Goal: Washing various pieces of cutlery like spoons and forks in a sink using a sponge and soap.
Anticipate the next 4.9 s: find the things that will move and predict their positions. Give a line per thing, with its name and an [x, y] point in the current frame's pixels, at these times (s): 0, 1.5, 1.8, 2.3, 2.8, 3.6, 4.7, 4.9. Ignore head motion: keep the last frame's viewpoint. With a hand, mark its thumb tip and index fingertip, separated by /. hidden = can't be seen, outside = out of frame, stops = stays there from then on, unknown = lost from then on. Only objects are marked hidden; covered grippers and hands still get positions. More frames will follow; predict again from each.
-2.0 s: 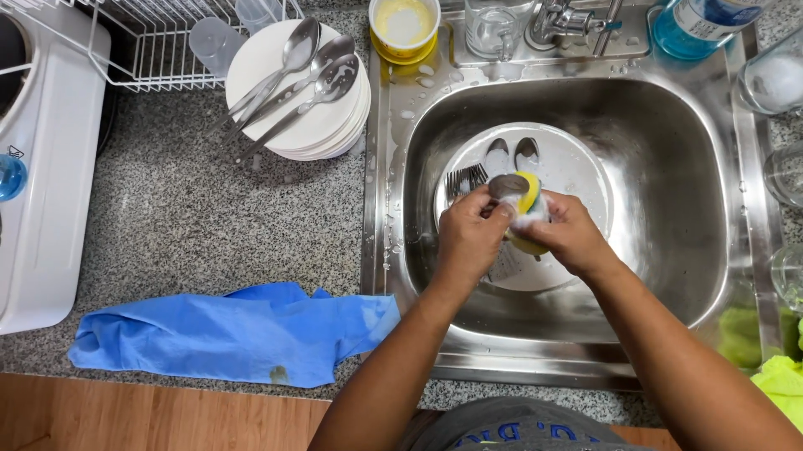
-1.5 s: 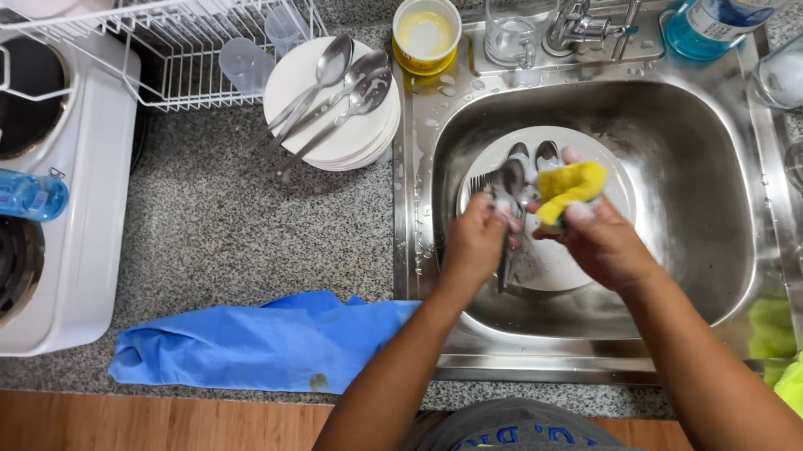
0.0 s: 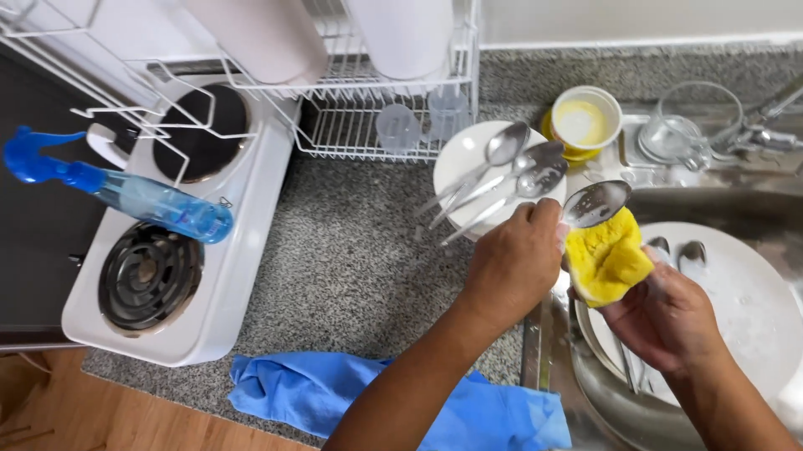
yellow sponge: [607, 258] outside outside [732, 326] [743, 322] [721, 334] [726, 318] [790, 294]
metal spoon: [562, 220] [482, 171] stops
metal spoon: hidden [648, 314] [646, 314] [678, 313] [686, 374] [679, 353] [694, 341] [693, 322]
left hand: [561, 231]/[550, 222] [687, 341]/[656, 298] [652, 321]/[645, 299] [707, 319]/[684, 318] [706, 374]/[705, 363] [696, 362]/[707, 360] [720, 357]/[710, 351] [710, 341]/[696, 340]
right hand: [640, 258]/[600, 233] outside outside [742, 365]/[746, 323] [754, 338]/[754, 326] [719, 359]/[714, 355] [735, 330]/[734, 306] [792, 303]/[784, 281]

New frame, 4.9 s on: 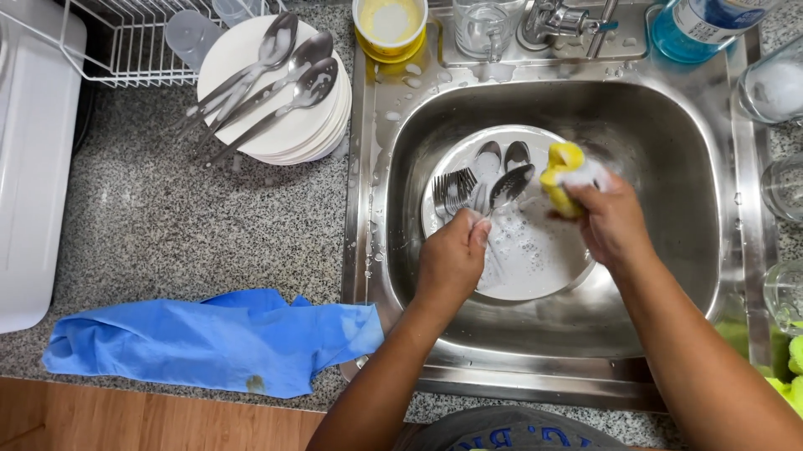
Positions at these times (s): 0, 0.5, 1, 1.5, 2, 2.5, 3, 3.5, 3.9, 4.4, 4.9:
yellow sponge: [566, 177] [529, 210] [511, 270] [514, 211] [458, 201] [434, 149] [363, 127] [515, 167] [576, 227] [572, 222] [551, 206]
metal spoon: [486, 215] [520, 229] [472, 214] [485, 232] [443, 235] [406, 205] [261, 92] [273, 91] stops
left hand: [484, 230]/[480, 232] [511, 240]/[503, 241] [445, 182]/[455, 201] [481, 242]/[481, 240] [433, 244]/[438, 245] [378, 215]/[378, 215] [228, 99]/[227, 81] [305, 118]/[292, 100] [469, 221]/[464, 207] [521, 201]/[503, 200] [508, 199]/[502, 195]
right hand: [565, 184]/[564, 165] [522, 231]/[518, 204] [498, 289]/[499, 269] [488, 225]/[497, 187] [444, 220]/[447, 173] [399, 174]/[423, 132] [363, 129]/[354, 78] [522, 156]/[511, 137] [563, 224]/[596, 197] [556, 240]/[583, 221] [547, 237]/[561, 201]

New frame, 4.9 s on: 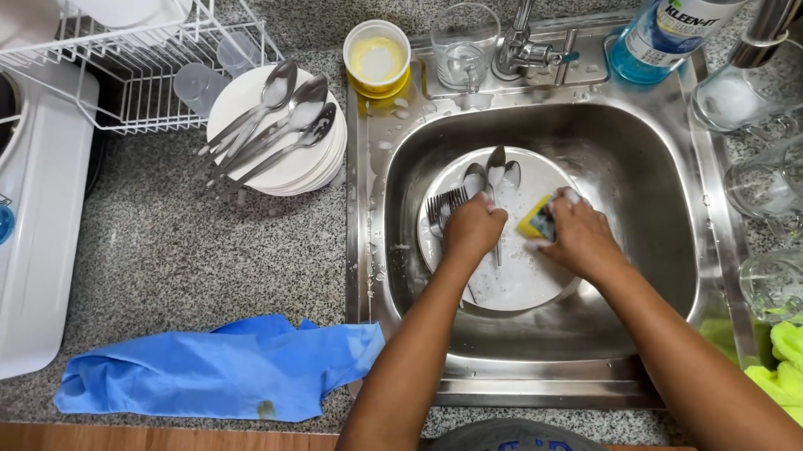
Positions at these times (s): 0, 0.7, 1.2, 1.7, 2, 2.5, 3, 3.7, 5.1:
yellow sponge: [540, 219] [507, 224] [521, 204] [518, 236] [526, 230] [516, 244] [505, 275] [526, 220] [436, 246]
metal spoon: [488, 198] [490, 257] [495, 257] [494, 238] [498, 257] [501, 241] [484, 237] [504, 251] [392, 281]
left hand: [498, 214]/[492, 211] [488, 272]/[491, 255] [486, 272]/[490, 256] [484, 257]/[488, 260] [496, 270]/[496, 271] [495, 267]/[493, 262] [466, 213]/[471, 219] [500, 262]/[505, 268] [394, 286]/[389, 299]
right hand: [539, 249]/[549, 214] [508, 235]/[516, 236] [528, 210]/[533, 216] [557, 274]/[509, 215] [517, 236]/[521, 211] [504, 250]/[496, 223] [483, 288]/[488, 255] [517, 234]/[515, 189] [446, 256]/[424, 250]

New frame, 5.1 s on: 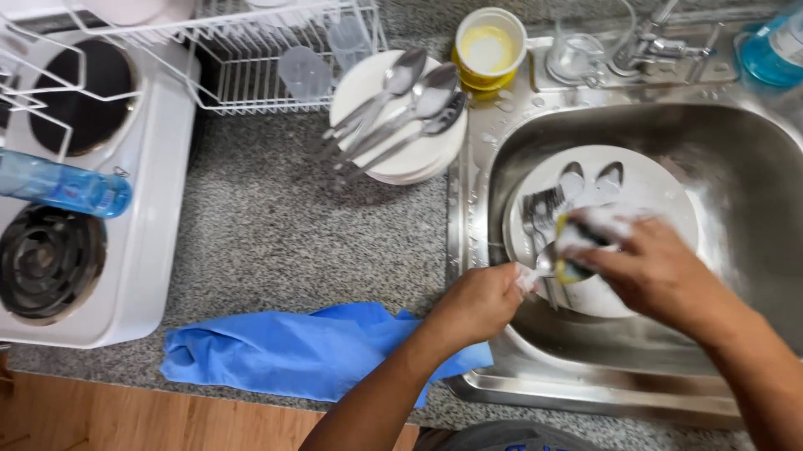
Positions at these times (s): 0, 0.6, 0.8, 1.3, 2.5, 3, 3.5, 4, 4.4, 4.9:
yellow sponge: [577, 246] [415, 97] [415, 106] [579, 128] [693, 240] [640, 228] [658, 206] [679, 219] [641, 232] [619, 244]
metal spoon: [523, 278] [377, 100] [381, 96] [378, 103] [386, 106] stops
metal spoon: [604, 197] [604, 197] [604, 197] hidden [599, 216] [628, 228] [624, 257] [603, 245] [604, 278] [597, 281]
left hand: [524, 283]/[512, 296] [386, 134]/[374, 111] [386, 129]/[379, 113] [369, 122]/[373, 99] [587, 235]/[588, 214] [624, 260]/[620, 271] [619, 272]/[614, 261] [596, 267]/[604, 235] [604, 287]/[603, 264] [599, 292]/[594, 271]
right hand: [587, 257]/[565, 248] [432, 118]/[424, 89] [426, 126]/[416, 104] [601, 130]/[591, 101] [702, 247]/[710, 235] [639, 251]/[631, 222] [662, 215]/[655, 192] [708, 211]/[672, 201] [653, 246]/[644, 240] [629, 252]/[625, 247]

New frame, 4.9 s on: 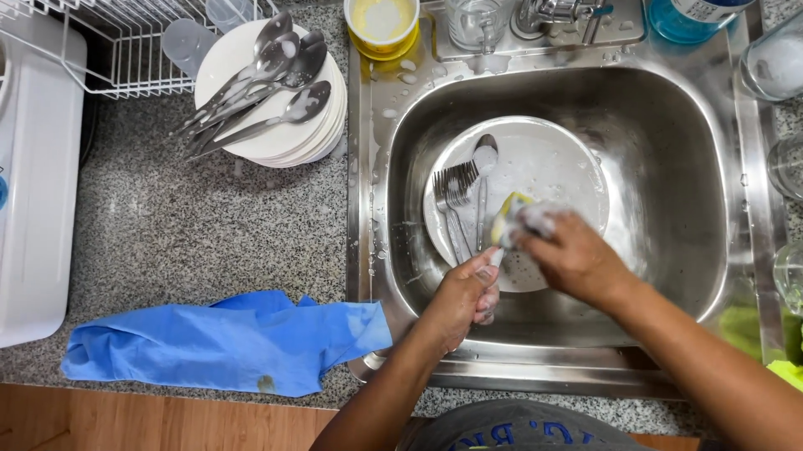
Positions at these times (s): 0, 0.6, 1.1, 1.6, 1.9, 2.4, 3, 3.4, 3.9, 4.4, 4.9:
yellow sponge: [513, 219] [522, 216] [534, 187] [524, 224] [508, 253] [445, 241] [461, 198] [494, 183] [569, 200] [531, 198] [558, 190]
metal spoon: [496, 258] [489, 250] [488, 229] [515, 246] [488, 240] [367, 141] [252, 92] [271, 100] stops
left hand: [491, 270]/[495, 248] [490, 266]/[488, 250] [480, 252]/[476, 248] [499, 237]/[469, 243] [461, 200]/[457, 207] [349, 154]/[362, 157] [220, 105]/[219, 77] [276, 110]/[267, 91] [494, 219]/[484, 205] [486, 202]/[478, 177] [467, 205]/[465, 198]
right hand: [523, 227]/[519, 222] [543, 228]/[517, 201] [530, 204]/[526, 178] [510, 237]/[513, 203] [492, 278]/[496, 239] [429, 266]/[437, 227] [455, 204]/[458, 178] [496, 188]/[497, 160] [567, 211]/[593, 194] [513, 231]/[538, 205] [559, 200]/[571, 173]

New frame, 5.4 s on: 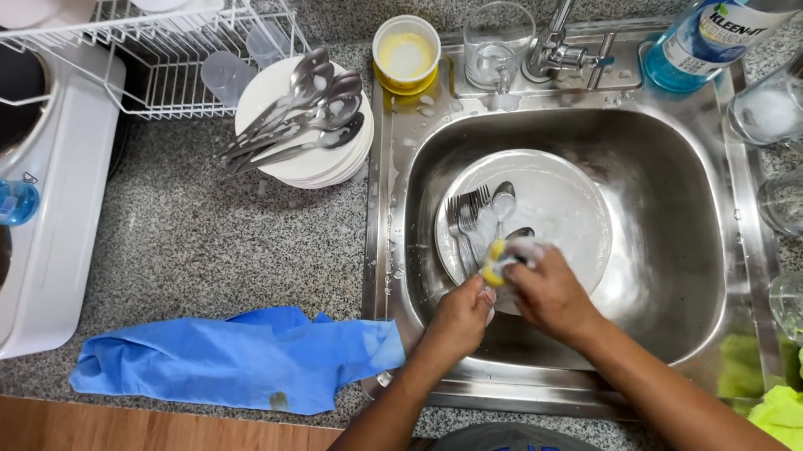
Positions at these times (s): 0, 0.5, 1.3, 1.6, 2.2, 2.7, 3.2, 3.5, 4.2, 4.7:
yellow sponge: [499, 263] [538, 208] [536, 242] [548, 221] [533, 236] [511, 271] [502, 232] [549, 200] [534, 224] [533, 215]
metal spoon: [496, 269] [499, 274] [502, 279] [502, 259] [521, 259] [495, 241] [482, 278] [476, 281] [280, 125] [285, 119]
left hand: [495, 300]/[500, 291] [493, 295]/[498, 284] [503, 291]/[502, 284] [496, 276]/[496, 271] [491, 263]/[484, 260] [492, 243]/[507, 246] [495, 274]/[504, 280] [475, 293]/[483, 255] [276, 132]/[276, 110] [270, 84]/[273, 66]
right hand: [503, 281]/[500, 272] [544, 223]/[547, 210] [531, 247]/[541, 222] [536, 235]/[550, 200] [513, 264]/[515, 242] [487, 299]/[490, 280] [475, 267]/[517, 198] [522, 217]/[571, 178] [548, 211]/[544, 203] [552, 202]/[546, 190]

